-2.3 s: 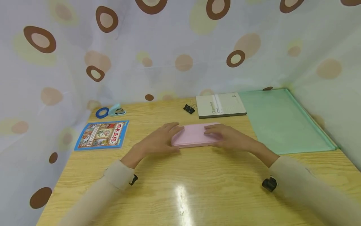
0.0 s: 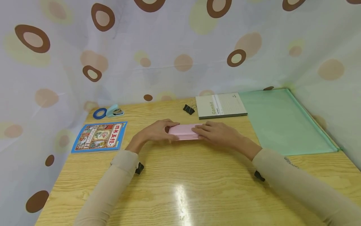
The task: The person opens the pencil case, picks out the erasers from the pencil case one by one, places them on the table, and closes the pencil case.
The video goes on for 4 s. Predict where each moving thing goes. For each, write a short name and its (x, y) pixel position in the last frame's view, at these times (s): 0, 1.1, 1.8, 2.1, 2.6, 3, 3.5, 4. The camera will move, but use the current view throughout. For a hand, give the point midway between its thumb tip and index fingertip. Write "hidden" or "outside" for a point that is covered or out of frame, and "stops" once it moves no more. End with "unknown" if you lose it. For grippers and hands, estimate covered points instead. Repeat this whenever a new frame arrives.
pink pencil case: (192, 132) (194, 136) (195, 128) stops
right hand: (200, 134) (208, 136) (215, 104) (219, 111) (221, 118) (210, 124) (207, 129) (206, 129)

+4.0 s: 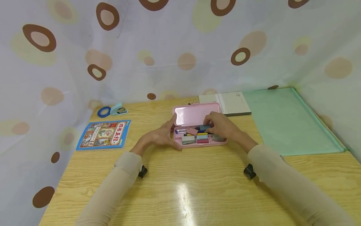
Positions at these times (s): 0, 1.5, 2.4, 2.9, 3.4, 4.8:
dark blue eraser: (205, 128) (232, 120) stops
dusty pink eraser: (192, 131) (192, 131) (192, 131) (190, 130) (216, 120) hidden
right hand: (209, 128) (235, 120) (201, 127) (192, 131) (216, 120) (227, 126)

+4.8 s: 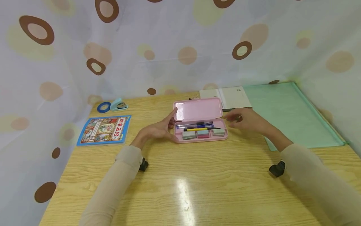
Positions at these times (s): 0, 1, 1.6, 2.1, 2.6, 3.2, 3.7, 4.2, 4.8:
pale green eraser: (219, 131) (224, 127) (233, 123) hidden hidden hidden hidden (233, 123) (233, 123)
pale green eraser: hidden (218, 133) (218, 133) (218, 133) (217, 134) (217, 134) (218, 134) (237, 121) (248, 122)
right hand: (229, 121) (226, 126) (235, 121) (227, 125) (220, 133) (221, 134) (220, 133) (238, 121) (246, 120)

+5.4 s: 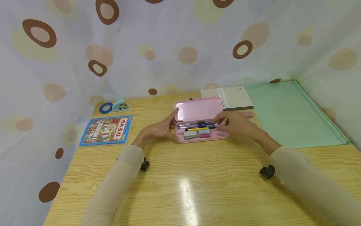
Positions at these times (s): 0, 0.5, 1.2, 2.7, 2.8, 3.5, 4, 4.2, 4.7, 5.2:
light blue eraser: (204, 132) (203, 132) (211, 128) (234, 129) stops
bright pink eraser: (205, 135) (205, 135) (205, 135) (205, 135) (205, 135) (203, 135) (202, 134) (202, 135) (220, 123) (246, 121)
right hand: (217, 126) (208, 132) (214, 129) (233, 126) (228, 128) (207, 134) (206, 135) (206, 135) (221, 124) (245, 122)

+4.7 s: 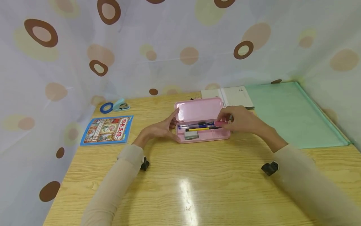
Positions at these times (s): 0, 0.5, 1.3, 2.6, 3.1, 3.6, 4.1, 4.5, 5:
bright pink eraser: (221, 123) (248, 122) hidden (252, 128) stops
grey-white eraser: (191, 134) (191, 134) (191, 134) (202, 130) (231, 127) (241, 133) (240, 136) stops
right hand: (222, 125) (246, 122) (238, 124) (207, 130) (236, 126) (246, 132) (243, 132) (225, 131) (198, 138)

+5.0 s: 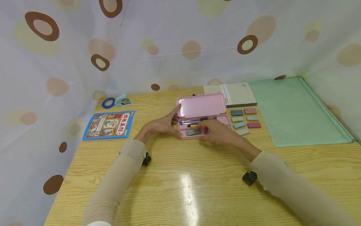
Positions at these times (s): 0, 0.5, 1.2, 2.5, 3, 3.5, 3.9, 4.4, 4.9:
pink pencil case: (204, 117) (203, 117) (203, 117) (204, 117) (204, 116) (203, 117) (204, 120) (201, 124) (200, 126)
green eraser: (193, 132) (193, 133) (213, 121) (261, 130) stops
left hand: (186, 119) (186, 118) (186, 119) (187, 119) (187, 119) (182, 117) (183, 124) (184, 129) (184, 128)
right hand: (200, 135) (201, 132) (219, 120) (262, 124) (236, 103) (230, 94) (228, 93) (220, 99) (209, 126)

